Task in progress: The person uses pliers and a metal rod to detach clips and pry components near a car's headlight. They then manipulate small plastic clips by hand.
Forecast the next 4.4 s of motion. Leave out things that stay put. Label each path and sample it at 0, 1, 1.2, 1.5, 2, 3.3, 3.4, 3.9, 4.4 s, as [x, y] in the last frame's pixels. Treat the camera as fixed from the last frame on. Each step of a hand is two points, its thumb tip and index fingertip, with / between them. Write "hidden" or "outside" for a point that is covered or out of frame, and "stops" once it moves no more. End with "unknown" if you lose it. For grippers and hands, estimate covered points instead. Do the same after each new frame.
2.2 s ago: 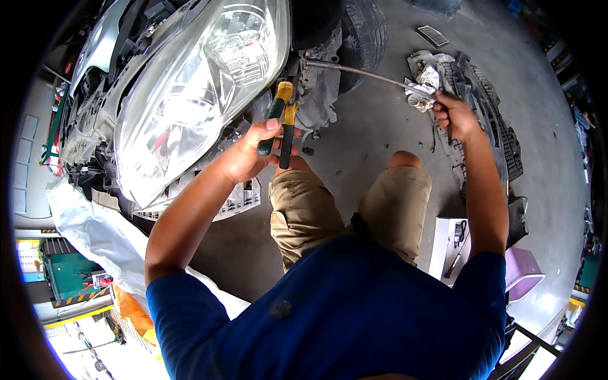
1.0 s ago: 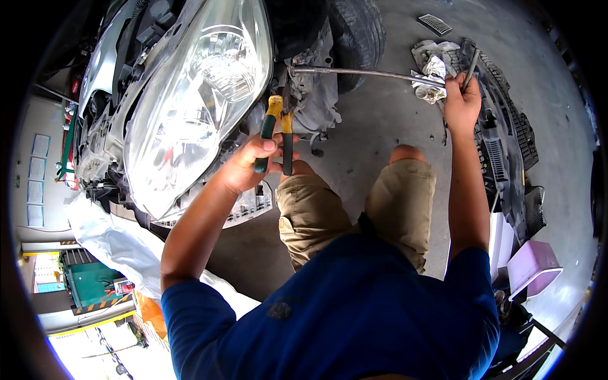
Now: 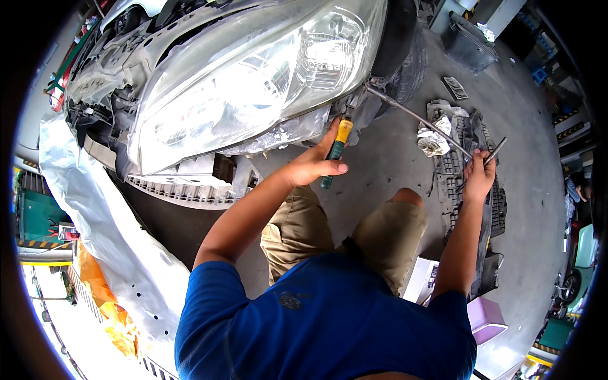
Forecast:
left hand: [344, 169]/[344, 122] [342, 179]/[340, 120] [341, 178]/[343, 126] [342, 178]/[347, 143] [341, 178]/[345, 148] [347, 176]/[342, 125] [348, 175]/[342, 125] [340, 176]/[346, 138] [340, 175]/[346, 138]
right hand: [477, 149]/[480, 156] [473, 152]/[478, 167] [485, 152]/[485, 166] [498, 170]/[485, 169] [490, 201]/[495, 183] [492, 148]/[485, 136] [481, 142]/[474, 135] [484, 166]/[487, 144] [468, 139]/[462, 133]

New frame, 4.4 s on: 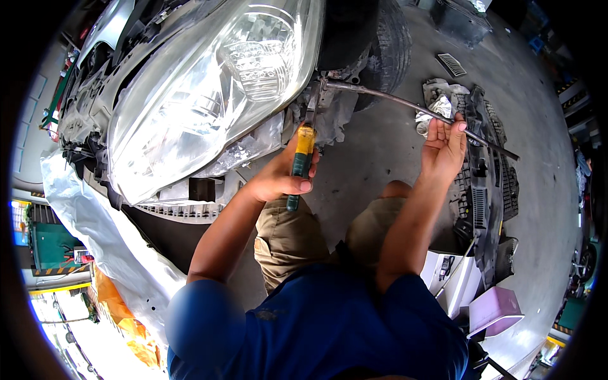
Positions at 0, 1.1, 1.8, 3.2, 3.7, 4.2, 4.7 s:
metal T-handle socket wrench: [418, 108] [388, 205] [446, 141] [420, 130] [421, 113] [427, 115] [423, 112]
left hand: [306, 188]/[317, 141] [298, 190]/[311, 140] [295, 192]/[306, 131] [295, 186]/[308, 144] [296, 185]/[307, 146] stops
right hand: [462, 124]/[455, 116] [388, 194]/[389, 195] [469, 148]/[469, 143] [447, 151]/[455, 143] [476, 137]/[455, 117] [484, 137]/[459, 104] [500, 165]/[484, 125]

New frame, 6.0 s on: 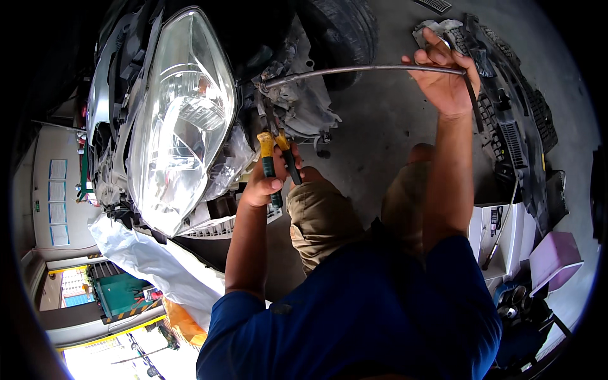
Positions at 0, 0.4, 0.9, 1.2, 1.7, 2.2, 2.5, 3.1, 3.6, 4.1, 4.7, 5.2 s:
yellow and green handled pliers: [275, 147] [275, 147] [278, 149] [278, 150] [280, 149] [291, 142] [291, 143] [290, 145] [287, 148] [289, 144] [281, 151] [279, 152]
metal T-handle socket wrench: [367, 67] [367, 66] [369, 71] [367, 74] [374, 64] [384, 56] [385, 57] [379, 65] [368, 63] [378, 60] [365, 74] [371, 71]
left hand: [278, 184]/[289, 139] [281, 182]/[289, 141] [286, 181]/[289, 140] [288, 176]/[288, 140] [292, 175]/[292, 140] [305, 173]/[291, 122] [305, 175]/[290, 123] [306, 173]/[285, 122] [301, 175]/[294, 131] [305, 176]/[287, 124] [295, 179]/[289, 138] [293, 178]/[290, 147]
right hand: [459, 54]/[434, 35] [491, 74]/[475, 45] [447, 51]/[423, 40] [472, 52]/[468, 39] [483, 69]/[481, 72] [478, 37]/[474, 25] [500, 82]/[488, 58] [476, 43]/[470, 31] [477, 54]/[458, 35] [476, 34]/[472, 24] [468, 58]/[458, 61] [489, 82]/[486, 61]

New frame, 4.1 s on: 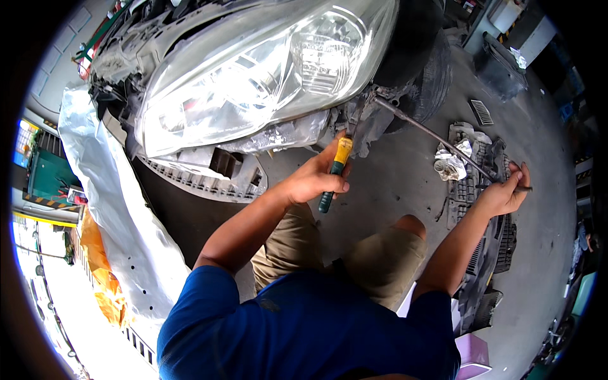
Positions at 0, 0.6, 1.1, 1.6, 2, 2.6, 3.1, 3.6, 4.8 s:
left hand: [344, 189]/[347, 135] [335, 188]/[343, 147] [336, 186]/[342, 156] [338, 171]/[340, 142] [342, 172]/[345, 138] [340, 171]/[346, 150] [333, 169]/[337, 158] [324, 165]/[333, 141] [338, 167]/[346, 148]
right hand: [517, 173]/[519, 165] [503, 185]/[498, 183] [503, 206]/[510, 193] [494, 182]/[486, 163] [505, 197]/[506, 185] [505, 192]/[490, 160] [507, 204]/[509, 186] [500, 183]/[497, 182] [488, 164]/[489, 158]

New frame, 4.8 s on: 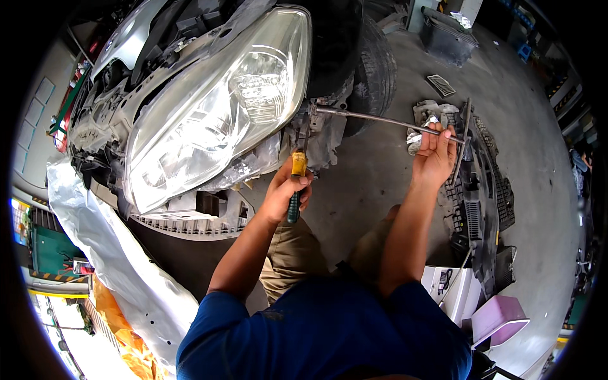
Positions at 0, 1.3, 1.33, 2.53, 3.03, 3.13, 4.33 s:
yellow and green handled pliers: [299, 166] [300, 167] [301, 166] [335, 210] [337, 245] stops
metal T-handle socket wrench: [391, 122] [385, 122] [385, 122] [402, 193] hidden hidden hidden
left hand: [303, 180]/[308, 161] [309, 182]/[309, 152] [310, 182]/[308, 150] [342, 216]/[334, 206] [314, 169]/[311, 158] [310, 149]/[300, 131] [313, 133]/[308, 125]
right hand: [445, 131]/[445, 125] [434, 132]/[427, 125] [433, 133]/[427, 127] [425, 188]/[421, 187] [398, 163]/[400, 153] [361, 145]/[365, 134] [348, 126]/[343, 118]

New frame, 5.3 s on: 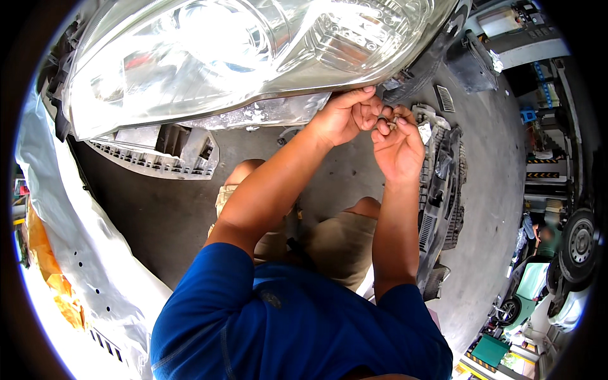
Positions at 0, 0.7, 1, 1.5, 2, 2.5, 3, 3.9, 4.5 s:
gray plastic fender liner: [367, 100] [367, 100] [367, 100] [367, 100] [367, 100] [350, 84] [345, 75] [350, 77] [370, 84]
left hand: [369, 87]/[372, 95] [358, 83]/[372, 87] [357, 80]/[360, 98] [349, 75]/[341, 99] [338, 68]/[337, 89] [340, 67]/[335, 83] [346, 67]/[347, 82] [363, 81]/[369, 89] [348, 72]/[356, 90]
right hand: [401, 119]/[398, 108] [400, 84]/[392, 90] [398, 81]/[390, 90] [392, 79]/[385, 90] [386, 105]/[373, 114] [348, 126]/[338, 129] [332, 120]/[328, 125] [327, 112]/[318, 119] [351, 117]/[339, 121]

